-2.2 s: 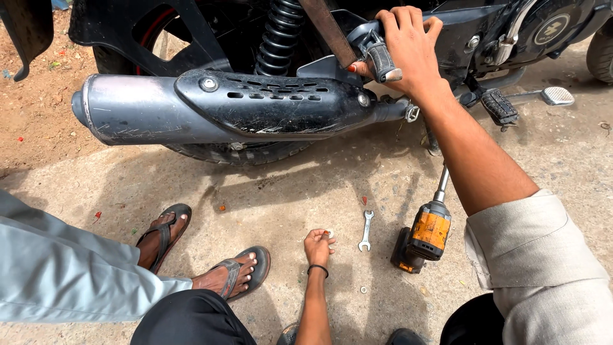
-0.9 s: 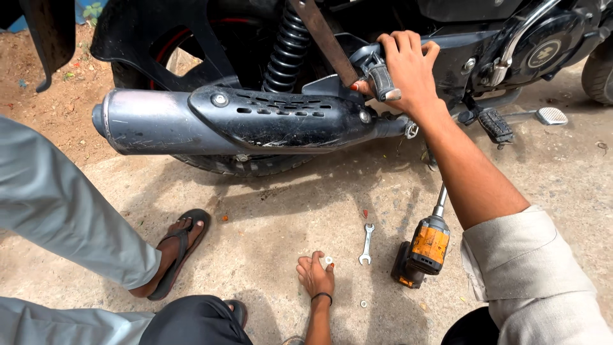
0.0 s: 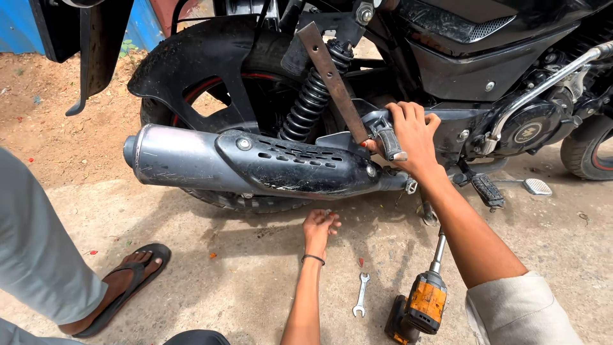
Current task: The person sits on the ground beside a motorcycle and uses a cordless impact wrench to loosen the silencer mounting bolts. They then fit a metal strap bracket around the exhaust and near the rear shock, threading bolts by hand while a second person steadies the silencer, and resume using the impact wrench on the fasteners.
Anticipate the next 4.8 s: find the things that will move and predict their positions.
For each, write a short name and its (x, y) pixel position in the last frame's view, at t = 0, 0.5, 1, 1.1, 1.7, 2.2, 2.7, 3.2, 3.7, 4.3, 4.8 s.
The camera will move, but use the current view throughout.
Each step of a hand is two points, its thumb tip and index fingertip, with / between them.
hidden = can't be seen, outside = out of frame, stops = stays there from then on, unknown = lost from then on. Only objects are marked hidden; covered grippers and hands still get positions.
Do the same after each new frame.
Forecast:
rusty metal strap bracket: (334, 83) (338, 76) (339, 101) (343, 98) (333, 92) (329, 108) (325, 115) (322, 118) (320, 124) (329, 124) (327, 130)
left hand: (331, 216)/(328, 212) (315, 183)/(316, 172) (340, 143)/(350, 149) (323, 105)/(329, 110) (349, 118)/(344, 107) (345, 117)/(346, 113) (340, 127)/(341, 123) (342, 124)/(345, 133) (346, 120)/(345, 120) (346, 117)/(346, 112) (348, 123)/(345, 118)
right hand: (360, 148)/(390, 108) (354, 139)/(378, 97) (363, 125)/(385, 84) (364, 122)/(387, 80) (357, 121)/(381, 79) (354, 117)/(383, 80) (355, 122)/(383, 83) (353, 123)/(383, 86) (377, 171)/(392, 168) outside/(363, 344) (345, 295)/(348, 296)

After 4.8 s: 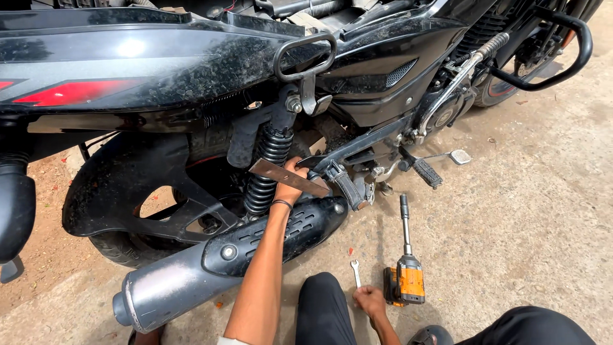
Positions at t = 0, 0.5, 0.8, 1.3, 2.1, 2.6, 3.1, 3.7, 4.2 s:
rusty metal strap bracket: (289, 179) (292, 178) (296, 177) (292, 181) (291, 184) (292, 184) (295, 184) (280, 186) (277, 183)
small silver nut: hidden (375, 224) (321, 138) hidden hidden hidden hidden hidden hidden
left hand: (305, 168)/(299, 159) (305, 168)/(300, 161) (302, 167)/(301, 160) (300, 167)/(294, 159) (298, 168)/(292, 160) (299, 169)/(294, 162) (299, 167)/(296, 162) (302, 170)/(302, 174) (301, 168)/(304, 171)
right hand: (354, 294)/(356, 292) (378, 227)/(376, 217) (328, 144)/(323, 135) (312, 160)/(306, 161) (306, 165)/(304, 168) (305, 165)/(309, 170) (303, 161)/(304, 160) (481, 261)/(476, 265) (413, 307)/(423, 293)

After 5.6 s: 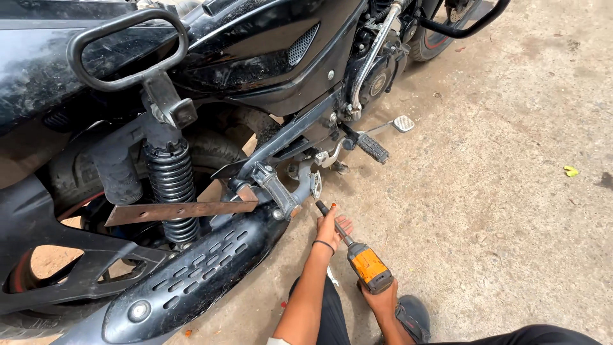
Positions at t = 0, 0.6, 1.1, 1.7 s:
orange cordless impact wrench: (367, 265) (415, 251) (451, 263) (459, 267)
silver open-ended spanner: (332, 277) (332, 277) (324, 257) (316, 255)
left hand: (336, 209)/(336, 215) (302, 227)/(301, 231) (331, 268)/(318, 267) (322, 269)/(318, 271)
right hand: (361, 278)/(368, 272) (399, 263)/(402, 252) (421, 266)/(427, 257) (425, 267)/(432, 266)

